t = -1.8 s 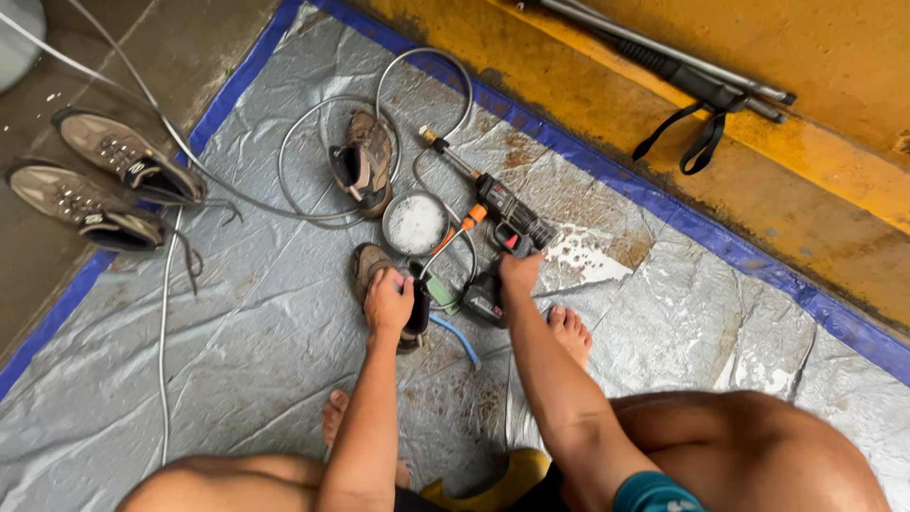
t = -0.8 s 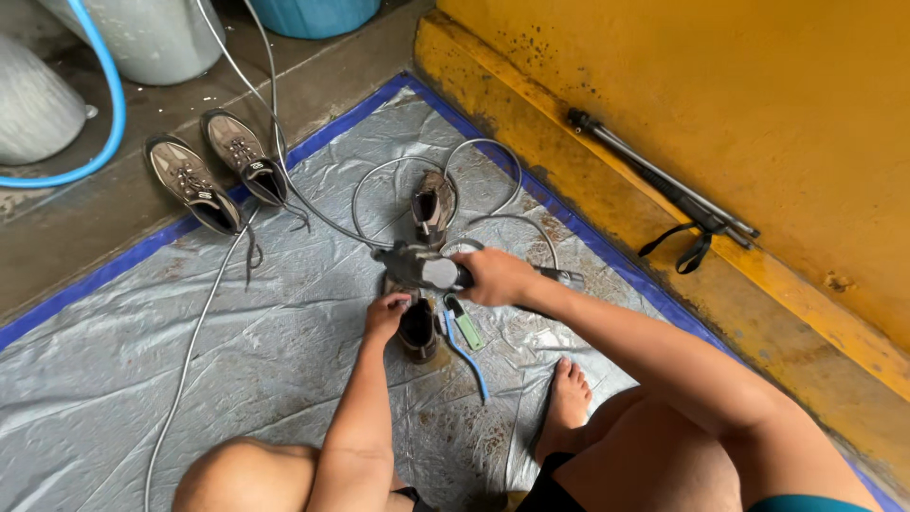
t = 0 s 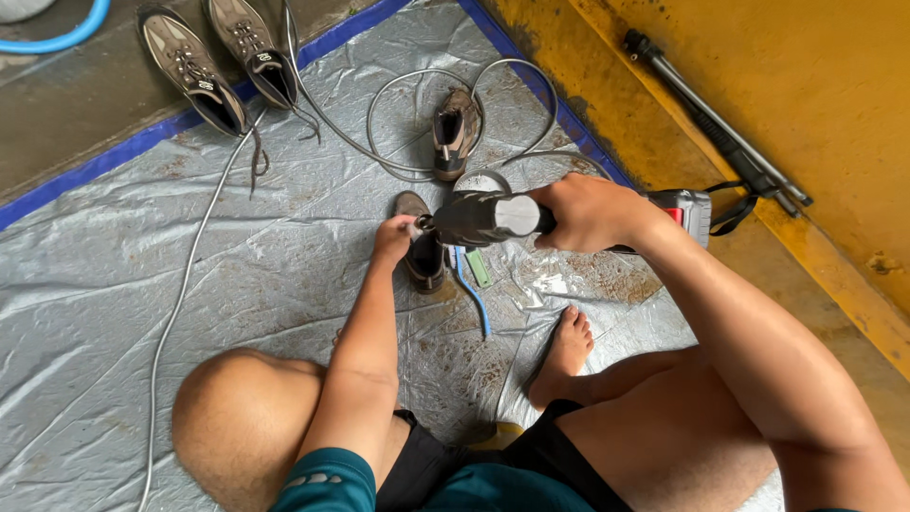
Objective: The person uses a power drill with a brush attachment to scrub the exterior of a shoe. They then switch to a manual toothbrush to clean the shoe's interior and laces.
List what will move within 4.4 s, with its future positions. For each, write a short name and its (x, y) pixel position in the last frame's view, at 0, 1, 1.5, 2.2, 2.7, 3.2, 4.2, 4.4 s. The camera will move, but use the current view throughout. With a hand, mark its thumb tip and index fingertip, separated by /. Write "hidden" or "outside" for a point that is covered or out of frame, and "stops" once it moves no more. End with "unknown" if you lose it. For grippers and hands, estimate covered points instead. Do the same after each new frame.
black cordless pressure washer gun: (526, 218) (521, 249) (489, 294) (486, 299) (488, 300) (510, 292) (494, 287) (499, 276)
brown hiking shoe: (421, 245) (419, 238) (424, 233) (424, 230) (426, 229) (435, 212) (416, 215) (420, 216)
left hand: (414, 228)/(422, 217) (418, 239)/(397, 224) (422, 230)/(416, 225) (421, 230)/(416, 228) (425, 233)/(420, 231) (457, 222)/(451, 218) (409, 224)/(401, 225) (417, 216)/(410, 225)
right hand: (534, 245)/(538, 224) (543, 267)/(532, 253) (504, 304)/(495, 297) (503, 316)/(491, 303) (505, 318)/(496, 305) (526, 309)/(512, 295) (517, 307)/(499, 284) (517, 301)/(500, 273)

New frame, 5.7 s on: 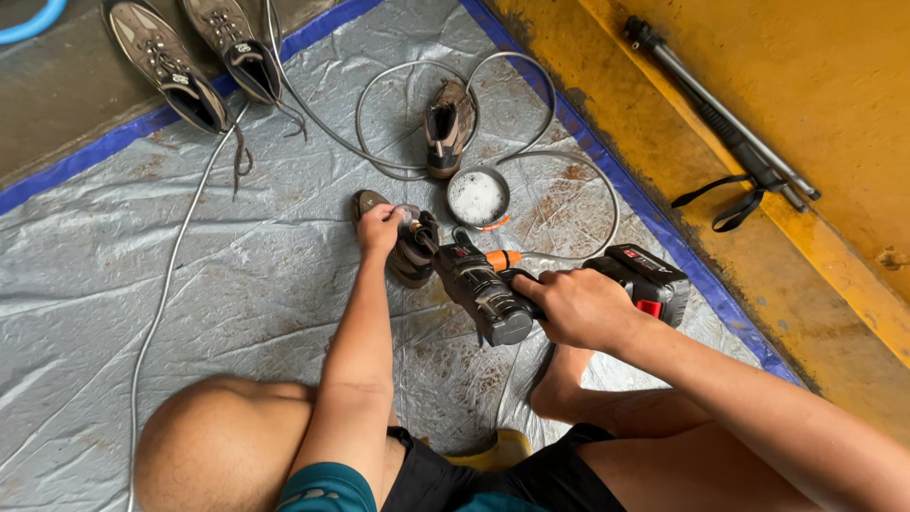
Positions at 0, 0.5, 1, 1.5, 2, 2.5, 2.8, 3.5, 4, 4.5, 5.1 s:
black cordless pressure washer gun: (515, 293) (511, 267) (496, 257) (481, 244) (503, 227) (526, 218) (509, 223) (505, 221) (508, 219) (512, 230) (516, 235)
brown hiking shoe: (398, 239) (397, 238) (391, 241) (388, 240) (398, 237) (404, 231) (403, 229) (388, 243) (401, 208) (407, 217) (411, 218)
left hand: (402, 208)/(396, 207) (404, 206)/(405, 202) (396, 210)/(402, 201) (394, 217)/(400, 206) (428, 224)/(428, 208) (439, 226)/(434, 210) (443, 223)/(435, 211) (389, 235)/(381, 231) (384, 213)/(384, 211) (398, 209)/(394, 209) (415, 214)/(406, 206)
right hand: (546, 318)/(519, 285) (537, 291)/(513, 258) (517, 274)/(490, 247) (502, 254)/(468, 231) (536, 240)/(512, 228) (555, 235)/(540, 222) (549, 238)/(524, 229) (527, 248)/(518, 227) (515, 248)/(515, 225) (521, 252)/(516, 235) (539, 257)/(530, 238)

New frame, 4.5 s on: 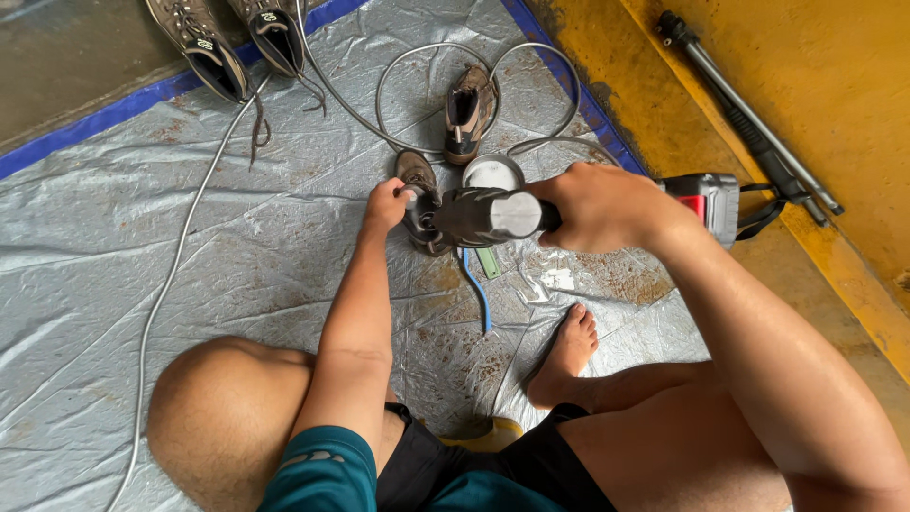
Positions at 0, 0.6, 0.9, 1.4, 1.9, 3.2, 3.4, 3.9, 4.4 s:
black cordless pressure washer gun: (529, 216) (533, 222) (533, 224) (518, 224) (501, 250) (497, 237) (504, 235) (510, 241) (520, 233)
brown hiking shoe: (421, 199) (425, 201) (426, 199) (416, 177) (408, 164) (387, 179) (393, 156) (411, 172) (418, 156)
left hand: (413, 190)/(408, 190) (429, 196)/(421, 188) (425, 195)/(420, 188) (413, 172)/(414, 163) (410, 186)/(407, 176) (396, 173)/(392, 185) (408, 166)/(397, 174) (423, 185)/(361, 158) (422, 161)/(387, 133)
right hand: (536, 239)/(533, 222) (555, 245)/(547, 226) (554, 247)/(544, 226) (539, 242)/(512, 214) (519, 256)/(506, 247) (524, 268)/(509, 236) (523, 266)/(516, 240) (525, 274)/(520, 247) (544, 268)/(537, 235)

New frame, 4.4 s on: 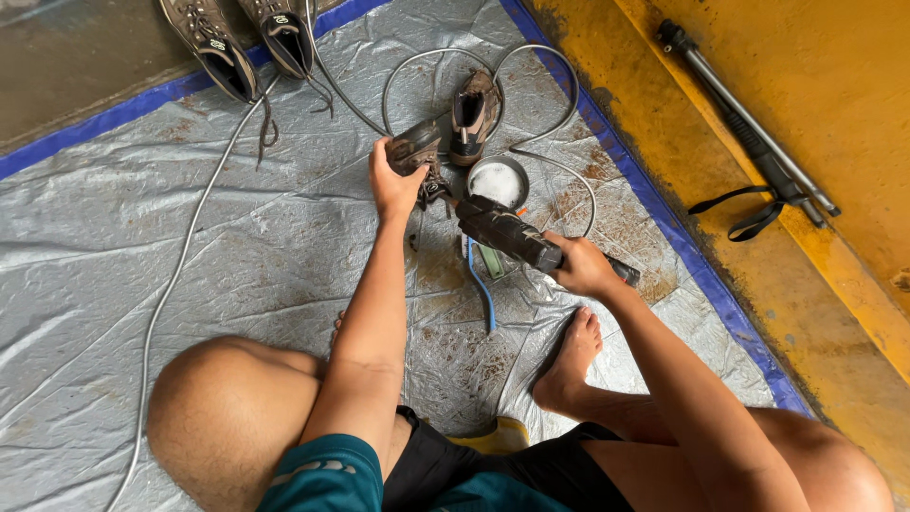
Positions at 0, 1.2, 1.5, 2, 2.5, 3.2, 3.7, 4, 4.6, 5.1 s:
black cordless pressure washer gun: (523, 239) (515, 271) (514, 275) (538, 233) (539, 233) (522, 243) (510, 265) (512, 264) (549, 250) (576, 240)
brown hiking shoe: (424, 162) (399, 166) (398, 171) (400, 167) (384, 164) (402, 166) (436, 168) (434, 162) (403, 154) (405, 164)
left hand: (428, 167)/(393, 139) (397, 159)/(361, 153) (397, 164)/(346, 158) (397, 170)/(367, 153) (382, 163)/(351, 155) (401, 169)/(371, 141) (435, 177)/(428, 145) (432, 164)/(421, 130) (400, 156)/(364, 122) (401, 161)/(360, 131)
right hand: (547, 274)/(540, 241) (543, 275)/(527, 268) (536, 278)/(526, 274) (552, 273)/(559, 254) (545, 272)/(559, 266) (544, 275)/(530, 241) (542, 278)/(513, 259) (541, 278)/(518, 258) (558, 277)/(555, 253) (586, 268)/(594, 254)

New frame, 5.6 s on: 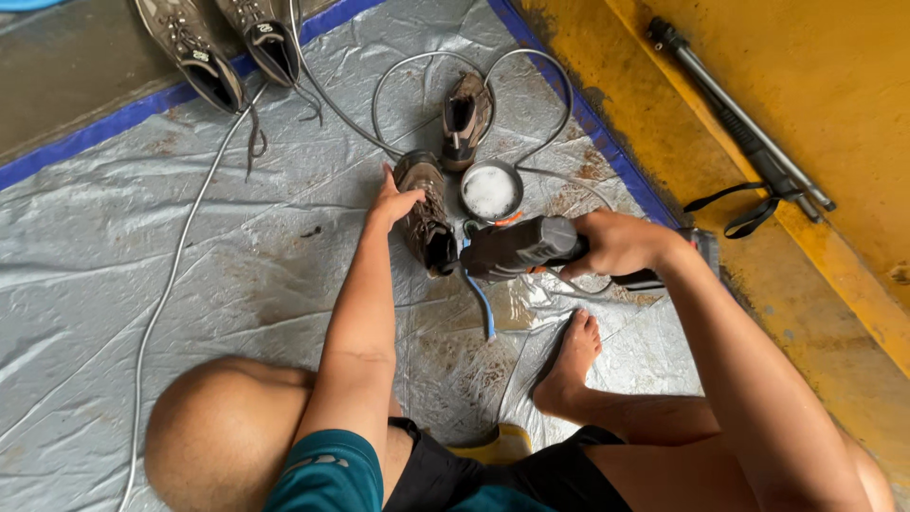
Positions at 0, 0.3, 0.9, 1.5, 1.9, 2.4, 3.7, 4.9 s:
black cordless pressure washer gun: (552, 246) (539, 233) (521, 227) (545, 226) (547, 232) (532, 230) (548, 231) (534, 222)
brown hiking shoe: (427, 210) (417, 195) (418, 190) (418, 190) (419, 187) (403, 197) stops
left hand: (425, 198)/(387, 164) (421, 186)/(389, 176) (382, 200)/(399, 216) (397, 216)/(399, 217) (444, 197)/(436, 193) (406, 227)/(396, 224) (401, 215)/(387, 220) (396, 215)/(378, 216)
right hand: (556, 278)/(560, 260) (544, 268)/(554, 253) (535, 259)/(540, 233) (543, 256)/(549, 232) (559, 259)/(560, 236) (530, 258)/(539, 235) (559, 258)/(549, 226) (556, 243)/(532, 208)

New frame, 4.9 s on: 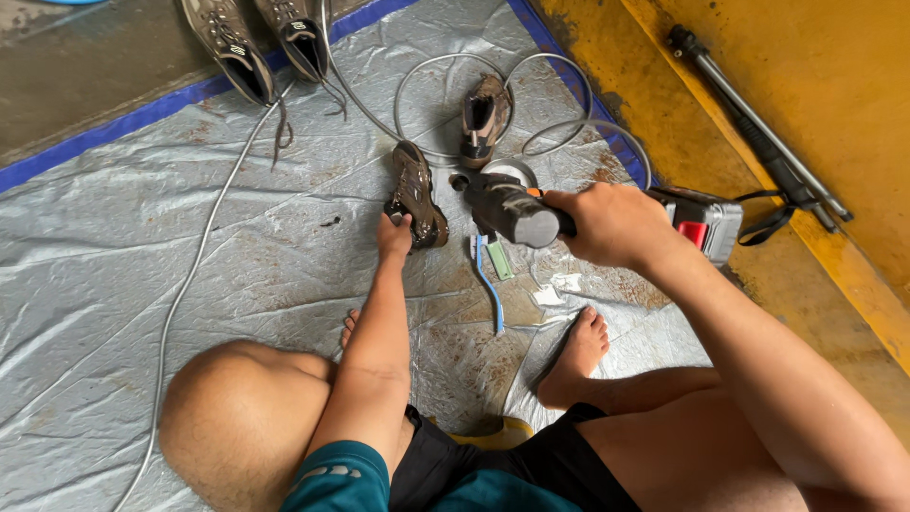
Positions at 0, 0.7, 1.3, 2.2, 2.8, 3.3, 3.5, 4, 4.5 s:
black cordless pressure washer gun: (543, 218) (564, 219) (559, 217) (559, 219) (558, 229) (557, 232) (558, 230) (559, 231) (561, 218)
brown hiking shoe: (415, 195) (428, 208) (432, 208) (412, 203) (433, 202) (435, 202) (434, 202) (434, 202) (421, 225)
left hand: (410, 210)/(393, 211) (406, 211)/(400, 203) (409, 214)/(408, 204) (409, 197)/(389, 192) (417, 197)/(422, 183) (436, 186)/(429, 186) (436, 186)/(428, 186) (433, 187)/(428, 187) (406, 193)/(402, 198)
right hand: (564, 238)/(542, 204) (570, 245)/(574, 223) (569, 242)/(568, 221) (567, 249)/(576, 229) (563, 256)/(574, 236) (573, 258)/(573, 239) (573, 253)/(574, 236) (571, 255)/(579, 240) (568, 249)/(575, 226)

